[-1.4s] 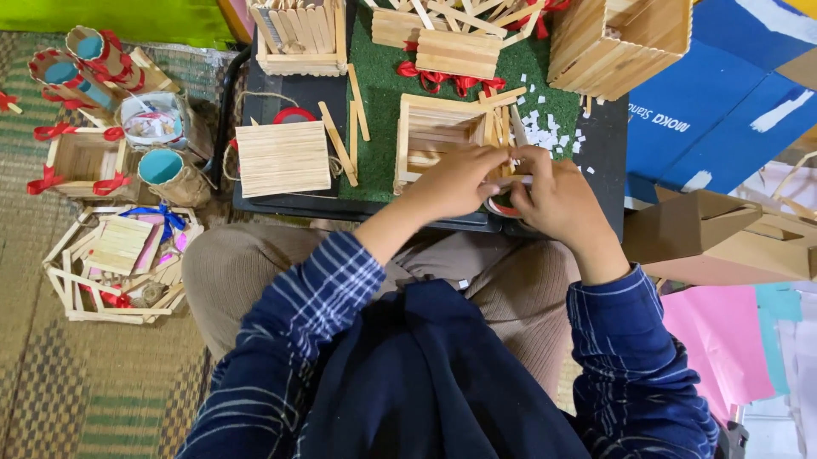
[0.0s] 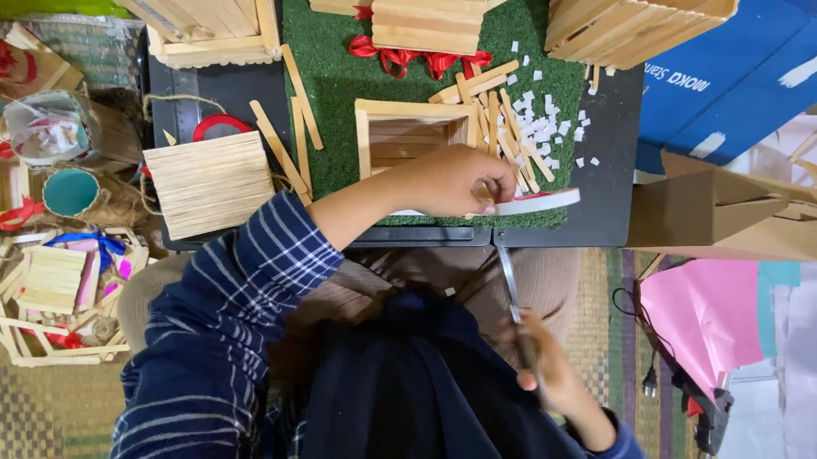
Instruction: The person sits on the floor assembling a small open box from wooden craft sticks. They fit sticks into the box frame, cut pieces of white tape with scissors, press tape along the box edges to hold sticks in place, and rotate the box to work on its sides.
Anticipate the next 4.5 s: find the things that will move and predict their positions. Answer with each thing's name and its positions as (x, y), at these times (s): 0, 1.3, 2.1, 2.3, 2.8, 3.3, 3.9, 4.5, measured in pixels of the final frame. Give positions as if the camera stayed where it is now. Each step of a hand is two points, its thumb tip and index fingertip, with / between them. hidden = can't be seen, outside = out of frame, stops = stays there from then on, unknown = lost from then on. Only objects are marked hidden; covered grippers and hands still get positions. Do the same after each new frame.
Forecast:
roll of white tape: (534, 201) (538, 206) (539, 212) (540, 212) (544, 201) (530, 157) (521, 149) (302, 102)
dark-handled scissors: (517, 316) (491, 295) (494, 294) (495, 293) (495, 295) (514, 297) (510, 291) (537, 212)
left hand: (484, 213)/(499, 204) (491, 217)/(511, 209) (491, 218)/(509, 214) (493, 218)/(511, 211) (496, 213)/(517, 203) (507, 190)/(517, 169) (505, 177)/(509, 153) (338, 161)/(328, 138)
right hand: (525, 372)/(503, 319) (505, 352)/(483, 317) (504, 343)/(489, 314) (500, 333)/(491, 311) (506, 327)/(495, 321) (488, 325)/(529, 317) (504, 302)/(505, 311) (537, 208)/(576, 195)

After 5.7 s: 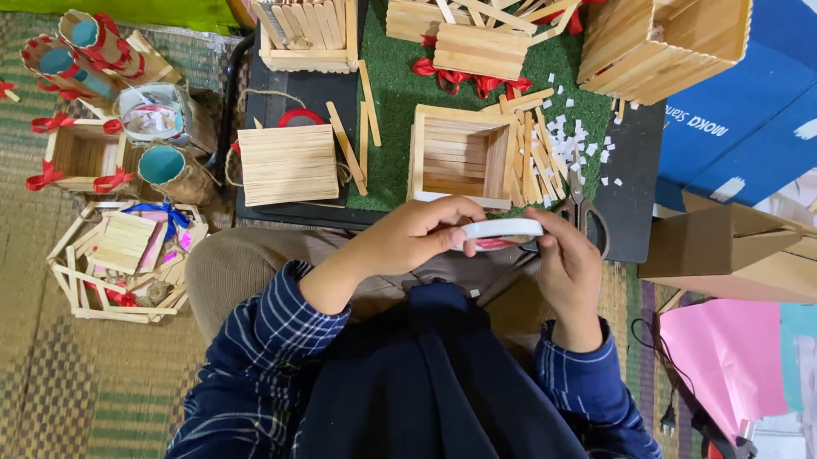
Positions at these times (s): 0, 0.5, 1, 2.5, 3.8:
roll of white tape: (500, 233) (495, 252) (484, 255) (556, 141) hidden
left hand: (464, 232)/(488, 223) (461, 247)/(481, 214) (461, 249)/(468, 238) (422, 117)/(421, 121) (408, 98)/(409, 103)
right hand: (541, 239)/(530, 213) (541, 229)/(518, 218) (526, 232)/(504, 227) (553, 143)/(554, 132) (527, 113)/(524, 116)

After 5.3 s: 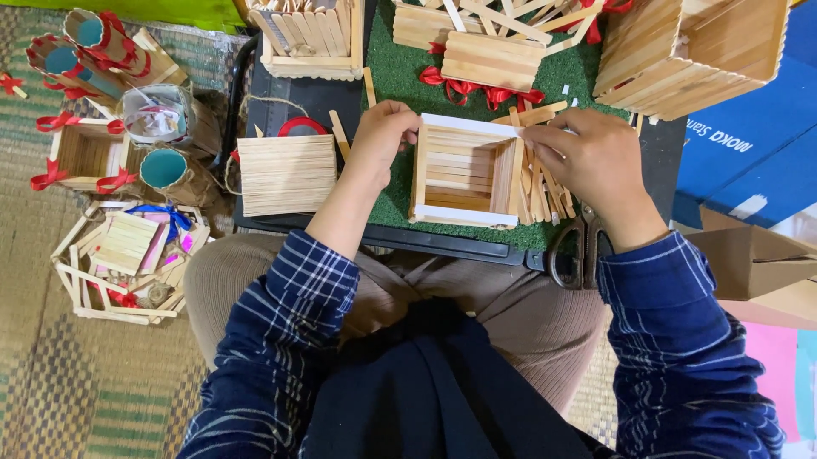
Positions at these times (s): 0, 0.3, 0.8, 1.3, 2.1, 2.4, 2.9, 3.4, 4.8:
left hand: (418, 119)/(412, 122) (428, 110)/(419, 114) (421, 119)/(424, 122) (419, 122)/(420, 124) (438, 123)/(438, 110) (429, 117)/(432, 115) (426, 110)/(430, 110) (426, 109)/(431, 111) (472, 127)/(502, 122)
right hand: (542, 136)/(535, 138) (541, 136)/(535, 138) (540, 139)/(533, 138) (539, 135)/(532, 134) (549, 137)/(543, 133) (552, 132)/(553, 129) (544, 136)/(542, 130) stops

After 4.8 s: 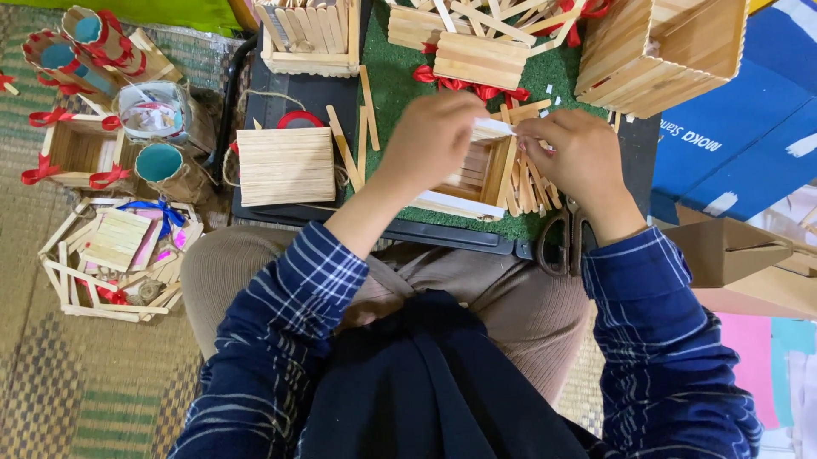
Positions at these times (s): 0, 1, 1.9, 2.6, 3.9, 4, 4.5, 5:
roll of white tape: (541, 142) (559, 160) (552, 147) (556, 149) (566, 122) (563, 114) (551, 85) (377, 73)
dark-handled scissors: (568, 224) (583, 233) (518, 229) (516, 220) (522, 208) (524, 209) (574, 213) (575, 220)
left hand: (464, 121)/(491, 115) (532, 149)/(536, 149) (532, 141)/(539, 141) (536, 142)/(541, 143) (543, 119)/(547, 122) (541, 117)/(546, 118) (542, 89)/(541, 92) (390, 85)/(381, 85)
right hand: (530, 136)/(523, 129) (581, 258)/(599, 257) (554, 265)/(515, 235) (546, 246)/(518, 222) (545, 245)/(513, 222) (542, 248)/(507, 233) (550, 244)/(590, 237) (558, 235)/(591, 238)

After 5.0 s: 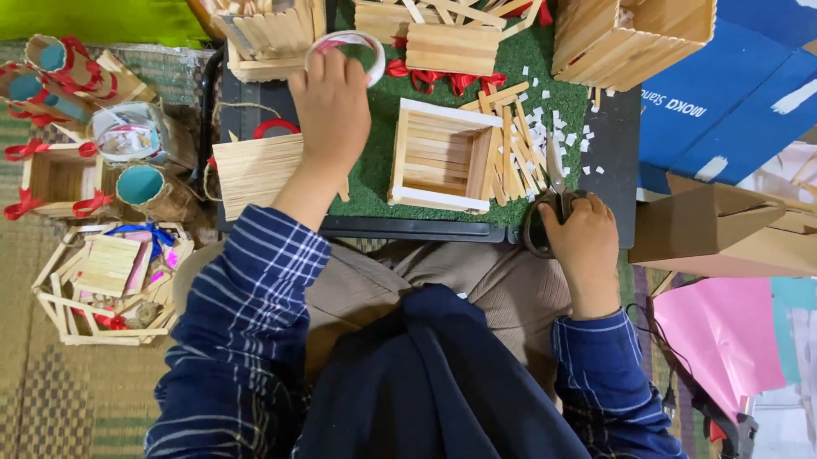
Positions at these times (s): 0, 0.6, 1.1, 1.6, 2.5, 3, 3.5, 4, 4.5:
open craft-stick box: (444, 156) (444, 156) (444, 156) (439, 158) (441, 156) (444, 160) (442, 150) (393, 104) (395, 132)
roll of white tape: (346, 60) (343, 84) stops
left hand: (361, 72)/(352, 72) (433, 136)/(430, 109) (426, 130)/(428, 104) (405, 110)/(408, 97) (408, 194)/(410, 192) (402, 178)/(408, 156) (389, 166)/(395, 148) (415, 163)/(383, 133) (422, 179)/(412, 151)
right hand: (546, 208)/(578, 208) (444, 140)/(451, 111) (506, 145)/(516, 119) (494, 121)/(491, 114) (444, 218)/(445, 191) (480, 221)/(490, 189) (481, 208)/(485, 188) (475, 157)/(478, 118) (450, 179)/(447, 169)

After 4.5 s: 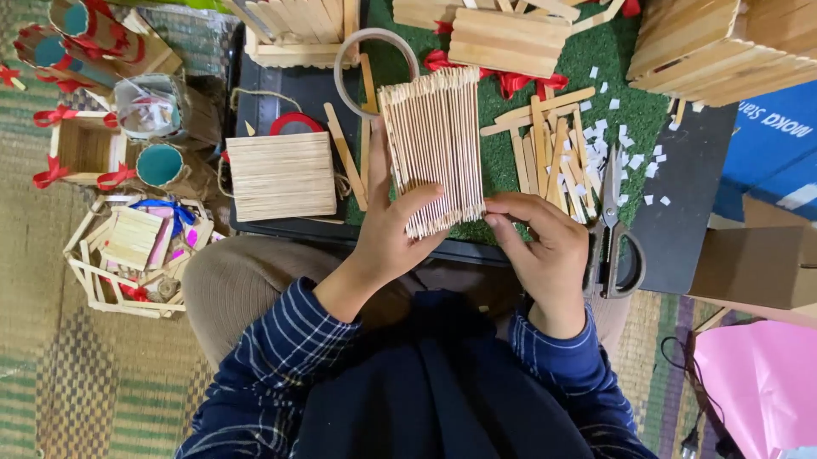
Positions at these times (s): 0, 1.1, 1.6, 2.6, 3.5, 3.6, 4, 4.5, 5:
open craft-stick box: (431, 150) (439, 172) (447, 179) (418, 167) (417, 167) (417, 167) (419, 161) (429, 167) (435, 168)
left hand: (457, 209)/(448, 186) (456, 234)/(449, 206) (455, 238)/(454, 217) (451, 231)/(470, 239) (445, 228)/(467, 230) (446, 227)/(468, 229) (459, 230)/(479, 232) (462, 224)/(459, 223) (468, 228)/(462, 224)
right hand: (490, 216)/(489, 206) (491, 234)/(490, 229) (489, 239)/(489, 229) (493, 229)/(490, 228) (494, 226)/(487, 226) (495, 227)/(487, 225) (498, 222)/(494, 225) (499, 225)/(495, 226) (504, 227)/(501, 224)

